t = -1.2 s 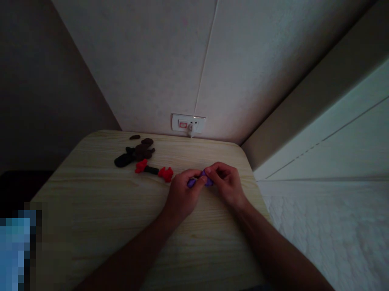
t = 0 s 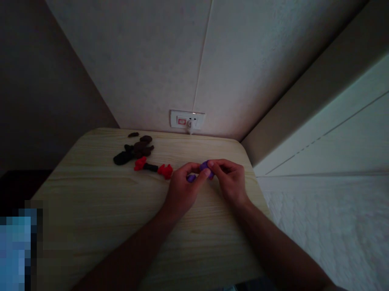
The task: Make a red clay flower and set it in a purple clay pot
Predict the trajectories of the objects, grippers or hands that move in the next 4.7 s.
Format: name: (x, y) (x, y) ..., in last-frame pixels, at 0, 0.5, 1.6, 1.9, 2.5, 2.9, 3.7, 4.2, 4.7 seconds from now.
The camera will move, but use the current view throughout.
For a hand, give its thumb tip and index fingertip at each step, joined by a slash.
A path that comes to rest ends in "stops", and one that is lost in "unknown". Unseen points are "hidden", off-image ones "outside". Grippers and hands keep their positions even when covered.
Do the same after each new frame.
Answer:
small purple clay piece: (206, 168) (203, 163) (205, 163) (204, 160) (204, 165) (206, 172) hidden hidden (202, 177)
bunch of purple clay lumps: (191, 178) (187, 175) (188, 175) (186, 174) (185, 173) (187, 175) (193, 173) (194, 176) (185, 169)
left hand: (208, 169)/(207, 172) (204, 167)/(202, 172) (206, 167)/(206, 175) (204, 166)/(204, 171) (203, 164)/(199, 166) (204, 167)/(202, 169) (196, 158)/(199, 165) (202, 160)/(200, 167) (183, 155)/(189, 159)
right hand: (208, 162)/(206, 164) (204, 167)/(204, 173) (206, 163)/(206, 171) (204, 165)/(203, 170) (200, 176)/(202, 175) (206, 164)/(205, 169) (202, 173)/(198, 166) (198, 176)/(198, 166) (196, 179)/(196, 171)

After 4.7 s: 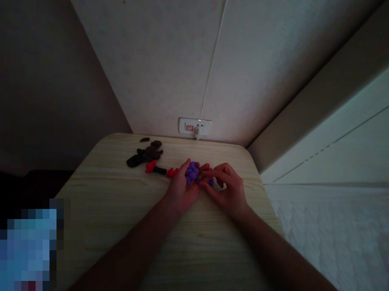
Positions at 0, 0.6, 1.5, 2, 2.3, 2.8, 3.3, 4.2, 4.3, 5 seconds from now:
small purple clay piece: (211, 182) (211, 182) (209, 179) (209, 178) (218, 166) (223, 166) (216, 169) (213, 173) (212, 172) (213, 177)
bunch of purple clay lumps: (192, 173) (189, 169) (204, 189) (191, 176) (200, 174) (209, 188) (205, 188) stops
left hand: (190, 160)/(197, 164) (191, 156)/(194, 162) (212, 187)/(214, 194) (189, 172)/(197, 172) (203, 176)/(203, 169) (211, 191)/(212, 185) (208, 175)/(205, 167) (207, 173)/(208, 175) (210, 174)/(208, 175) (206, 170)/(208, 177)
right hand: (202, 183)/(203, 175) (227, 161)/(222, 167) (198, 186)/(194, 178) (209, 180)/(208, 174) (214, 167)/(217, 162) (220, 164)/(222, 162) (214, 174)/(217, 168) (212, 176)/(213, 174) (211, 178)/(213, 175) (210, 177)/(210, 175)

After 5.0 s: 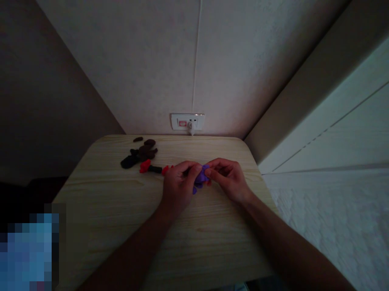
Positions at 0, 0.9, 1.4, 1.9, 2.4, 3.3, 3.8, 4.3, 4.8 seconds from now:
small purple clay piece: (204, 171) (205, 168) (204, 167) (204, 165) (209, 168) (206, 164) (207, 165) stops
left hand: (200, 165)/(203, 172) (206, 166)/(206, 169) (204, 166)/(204, 167) (203, 165)/(202, 161) (208, 173)/(209, 163) (206, 167)/(203, 164) (204, 168)/(203, 166) (209, 171)/(205, 164) (203, 167)/(204, 167)
right hand: (204, 172)/(205, 170) (208, 168)/(207, 170) (206, 168)/(209, 164) (202, 175)/(203, 166) (206, 174)/(205, 167) (210, 165)/(209, 157) (204, 175)/(203, 165) (208, 173)/(205, 173) (204, 175)/(206, 170)

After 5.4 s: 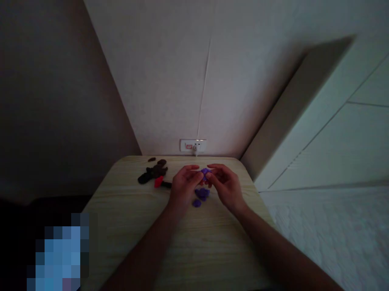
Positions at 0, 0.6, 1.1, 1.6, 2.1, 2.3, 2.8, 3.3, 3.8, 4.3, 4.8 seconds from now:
small purple clay piece: (205, 173) (200, 167) (198, 177) (192, 180) (195, 182) (194, 182) (196, 184) (199, 178) (196, 179) stops
left hand: (204, 174)/(199, 169) (201, 172)/(201, 166) (198, 180)/(202, 177) (188, 177)/(192, 189) (193, 179)/(195, 181) (193, 178)/(193, 182) (194, 181)/(190, 188) (193, 181)/(190, 174) (194, 183)/(194, 175) (195, 183)/(198, 182) (194, 181)/(198, 182)
right hand: (206, 174)/(207, 170) (200, 170)/(201, 173) (200, 173)/(200, 179) (193, 183)/(192, 177) (194, 184)/(195, 178) (192, 189)/(192, 177) (192, 187)/(192, 187) (195, 182)/(199, 178) (194, 186)/(193, 180) (195, 187)/(199, 185) (193, 186)/(192, 177)

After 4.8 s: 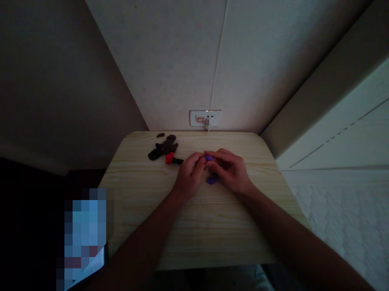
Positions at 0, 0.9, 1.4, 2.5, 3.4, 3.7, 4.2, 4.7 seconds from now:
right hand: (207, 164)/(205, 153) (208, 161)/(209, 157) (211, 159)/(213, 158) (210, 164)/(211, 159) (206, 166)/(209, 158) (207, 163)/(207, 163) (212, 158)/(213, 150) (207, 165)/(209, 160)

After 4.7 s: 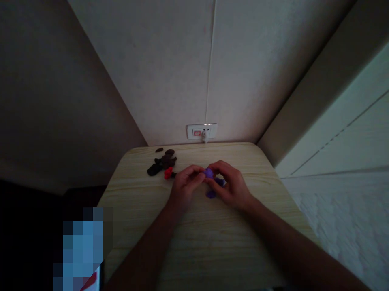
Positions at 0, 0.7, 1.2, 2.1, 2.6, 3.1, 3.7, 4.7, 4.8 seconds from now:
left hand: (206, 174)/(206, 173) (209, 175)/(210, 169) (207, 173)/(208, 166) (210, 174)/(206, 166) (206, 170)/(202, 166) (209, 172)/(206, 167) (206, 171)/(205, 169) stops
right hand: (205, 179)/(207, 175) (209, 177)/(206, 176) (208, 175)/(206, 179) (210, 173)/(206, 173) (206, 176)/(207, 171) (209, 173)/(206, 173) (206, 178)/(207, 172) (206, 178)/(200, 165) (206, 178)/(200, 165)

